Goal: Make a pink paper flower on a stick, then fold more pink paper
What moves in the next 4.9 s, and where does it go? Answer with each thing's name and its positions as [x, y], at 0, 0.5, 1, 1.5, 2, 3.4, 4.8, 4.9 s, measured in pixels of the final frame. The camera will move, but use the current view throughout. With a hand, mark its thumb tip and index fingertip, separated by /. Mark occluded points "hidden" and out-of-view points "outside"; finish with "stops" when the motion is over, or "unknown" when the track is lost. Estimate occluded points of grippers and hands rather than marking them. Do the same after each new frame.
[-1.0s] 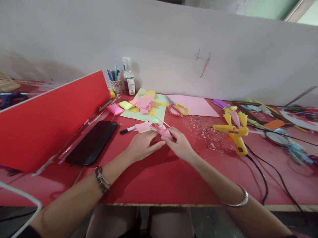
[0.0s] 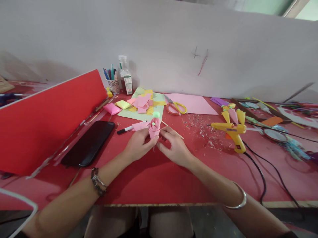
pink paper cone flower with green ball tip: [155, 129] [157, 133] [159, 135] [158, 135] [158, 135] [152, 129] [152, 126] [153, 126]
left hand: [157, 136]/[154, 141] [159, 139]/[157, 146] [156, 141]/[151, 147] [156, 140]/[152, 147] [157, 139]/[161, 143] [153, 127]/[157, 132] [157, 132]/[154, 146] [159, 134]/[155, 148]
right hand: [157, 142]/[153, 139] [164, 132]/[161, 133] [166, 130]/[164, 130] [172, 126]/[167, 123] [169, 128]/[169, 127] [159, 140]/[156, 134] [167, 130]/[165, 126] [166, 130]/[166, 127]

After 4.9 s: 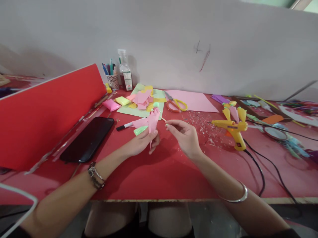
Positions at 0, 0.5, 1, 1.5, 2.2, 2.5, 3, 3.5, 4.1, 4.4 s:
pink paper cone flower with green ball tip: [153, 122] [160, 128] [161, 129] [160, 129] [161, 126] [162, 128] [173, 124] [169, 135] [174, 135] [174, 135]
green clay in clear plastic packet: [142, 131] [142, 131] [142, 131] [142, 131] [142, 131] [142, 131] [142, 131] [148, 130] [151, 129] [154, 131]
left hand: [160, 130]/[155, 144] [164, 139]/[159, 149] [165, 143]/[163, 145] [165, 143]/[164, 147] [162, 136]/[158, 146] [163, 137]/[159, 148] [162, 139]/[160, 145] [153, 134]/[149, 120] [156, 131]/[157, 115] [158, 133]/[159, 119]
right hand: [167, 126]/[166, 124] [170, 124]/[171, 123] [170, 125]/[170, 125] [169, 127]/[169, 126] [167, 128]/[173, 125] [161, 133]/[160, 131] [170, 121]/[171, 123] [163, 137]/[170, 125] [163, 132]/[161, 130] [162, 132]/[160, 129]

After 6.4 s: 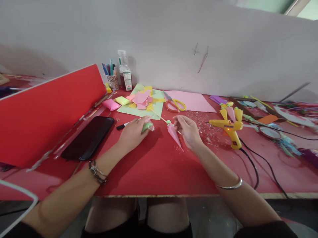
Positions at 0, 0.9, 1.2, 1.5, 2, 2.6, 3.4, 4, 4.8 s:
pink paper cone flower with green ball tip: [173, 134] [173, 134] [173, 134] [173, 134] [173, 134] [172, 129] [175, 123] [172, 122] [164, 122]
green clay in clear plastic packet: [148, 126] [137, 128] stops
left hand: [148, 128]/[149, 118] [146, 130]/[150, 121] [147, 129]/[149, 121] [148, 129]/[151, 122] [149, 129]/[152, 122] [149, 129]/[152, 122] [108, 131]/[100, 114] [148, 119]/[148, 112] [167, 135]/[162, 117]
right hand: [177, 117]/[175, 120] [173, 118]/[172, 120] [176, 116]/[173, 121] [175, 118]/[173, 118] [179, 115]/[175, 115] [169, 131]/[167, 127] [171, 120]/[170, 112] [165, 117]/[164, 108] [160, 121]/[158, 115]

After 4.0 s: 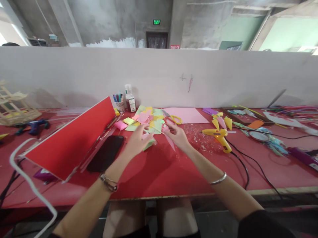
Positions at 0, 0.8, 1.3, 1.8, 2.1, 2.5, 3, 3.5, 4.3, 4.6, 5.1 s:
pink paper cone flower with green ball tip: [167, 134] [163, 136] [156, 134] [158, 136] [159, 136] [158, 136] [158, 132] [158, 131] [153, 130] [153, 130] [158, 133]
left hand: [151, 133]/[151, 128] [167, 145]/[163, 131] [159, 141]/[160, 136] [164, 139]/[162, 141] [163, 139]/[163, 144] [163, 141]/[160, 141] [157, 139]/[158, 137] [159, 138]/[157, 136] [157, 137]/[155, 139] [157, 137]/[156, 139] [161, 140]/[160, 141]
right hand: [164, 131]/[163, 124] [161, 134]/[159, 130] [165, 132]/[163, 131] [166, 131]/[168, 133] [164, 134]/[165, 133] [166, 132]/[165, 131] stops

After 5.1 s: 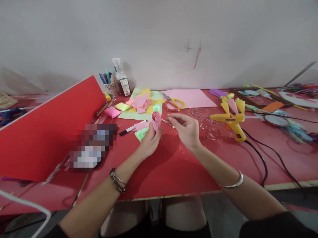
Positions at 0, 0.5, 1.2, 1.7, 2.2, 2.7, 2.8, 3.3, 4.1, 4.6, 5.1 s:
pink paper cone flower with green ball tip: [157, 121] [159, 123] [160, 123] [162, 123] [170, 122] [170, 136] [167, 137] stops
green clay in clear plastic packet: [141, 134] [141, 134] [141, 134] [141, 134] [152, 131] [154, 129] [155, 128] [155, 127] [155, 128] [154, 125] [148, 128]
left hand: [161, 129]/[160, 131] [163, 130]/[164, 130] [164, 130]/[164, 129] [166, 132]/[167, 130] [158, 128]/[157, 127] [152, 132]/[153, 122] [154, 131]/[156, 117] [155, 128]/[156, 112] [156, 129]/[157, 114] [155, 127]/[155, 114] [144, 130]/[144, 120]
right hand: [170, 119]/[167, 116] [167, 122]/[164, 119] [166, 122]/[166, 122] [159, 129]/[160, 118] [168, 118]/[166, 121] [163, 130]/[167, 118] [165, 125]/[164, 118] [162, 128]/[158, 126] [162, 128]/[158, 127] [171, 116]/[168, 120] [167, 122]/[168, 123]

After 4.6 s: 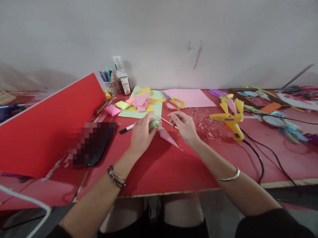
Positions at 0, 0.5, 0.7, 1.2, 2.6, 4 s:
pink paper cone flower with green ball tip: [166, 136] [166, 136] [166, 136] [166, 136] [168, 127] [159, 123]
green clay in clear plastic packet: [155, 124] [148, 126] stops
left hand: [155, 126]/[155, 113] [144, 129]/[144, 118] [147, 130]/[145, 118] [148, 128]/[147, 118] [151, 121]/[148, 110] [163, 131]/[162, 131]
right hand: [171, 115]/[168, 118] [167, 120]/[168, 122] [167, 119]/[168, 122] [167, 119]/[166, 121] [162, 123]/[162, 128] [170, 117]/[169, 115]

